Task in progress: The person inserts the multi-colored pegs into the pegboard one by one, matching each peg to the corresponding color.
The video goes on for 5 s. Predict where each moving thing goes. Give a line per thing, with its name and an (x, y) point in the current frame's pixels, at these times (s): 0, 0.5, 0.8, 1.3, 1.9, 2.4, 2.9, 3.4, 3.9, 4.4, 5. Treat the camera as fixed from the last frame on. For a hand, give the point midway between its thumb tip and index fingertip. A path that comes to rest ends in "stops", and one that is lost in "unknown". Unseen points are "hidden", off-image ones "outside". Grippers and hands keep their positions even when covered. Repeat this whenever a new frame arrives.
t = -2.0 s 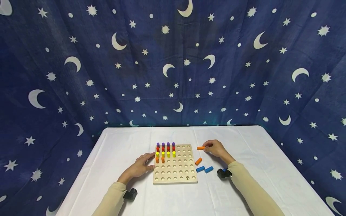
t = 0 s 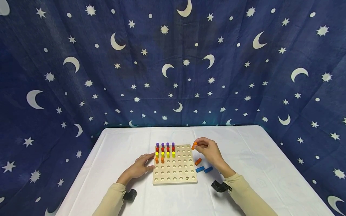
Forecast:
orange peg: (194, 146) (183, 149) (176, 151) (169, 156) (168, 159) stops
right hand: (196, 145) (184, 149) (177, 152) (170, 157) (168, 159) (168, 160) (173, 157) (185, 154) (195, 154) (200, 156) (202, 160)

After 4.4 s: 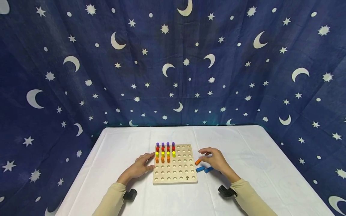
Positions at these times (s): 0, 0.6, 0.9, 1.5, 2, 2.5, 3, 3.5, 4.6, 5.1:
orange peg: (198, 162) (198, 162) (198, 161) (198, 160) (198, 155) (194, 153) (185, 155) (177, 156) (175, 159) (174, 160)
right hand: (200, 156) (202, 160) (202, 161) (202, 161) (200, 154) (196, 152) (186, 156) (178, 157) (175, 160) (180, 156)

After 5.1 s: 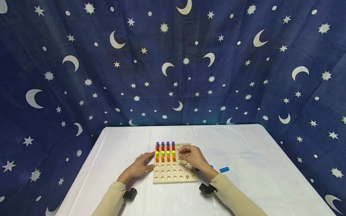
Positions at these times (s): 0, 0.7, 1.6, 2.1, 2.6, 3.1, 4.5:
blue peg: (224, 170) (224, 170) (224, 170) (224, 170) (224, 169) (223, 167) (202, 157)
right hand: (180, 155) (197, 155) (218, 161) (227, 166) (230, 169) (229, 168) (204, 156)

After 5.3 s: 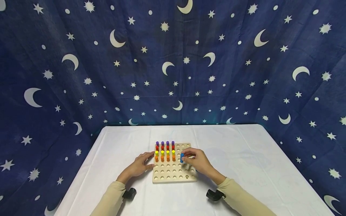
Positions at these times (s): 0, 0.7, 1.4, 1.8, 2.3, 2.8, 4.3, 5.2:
blue peg: (182, 158) (171, 159) (161, 162) (157, 163) stops
right hand: (182, 157) (171, 158) (161, 163) (157, 163) (156, 164) (157, 164) (188, 156) (207, 158)

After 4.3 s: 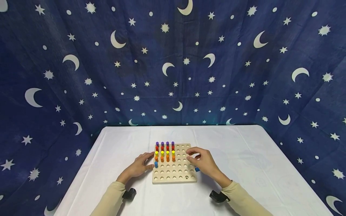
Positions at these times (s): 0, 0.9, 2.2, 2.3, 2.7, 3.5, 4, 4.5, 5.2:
blue peg: (208, 169) (208, 169) (208, 169) (208, 168) (208, 165) (198, 159) (188, 159) (178, 160) (169, 161)
right hand: (188, 156) (207, 159) (213, 168) (213, 168) (210, 163) (199, 158) (189, 159) (180, 159) (170, 160)

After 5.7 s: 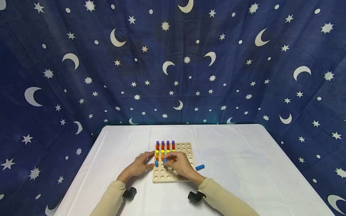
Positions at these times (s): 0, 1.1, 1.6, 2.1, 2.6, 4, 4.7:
right hand: (165, 162) (162, 162) (163, 163) (164, 162) (176, 160) (201, 163) (204, 169)

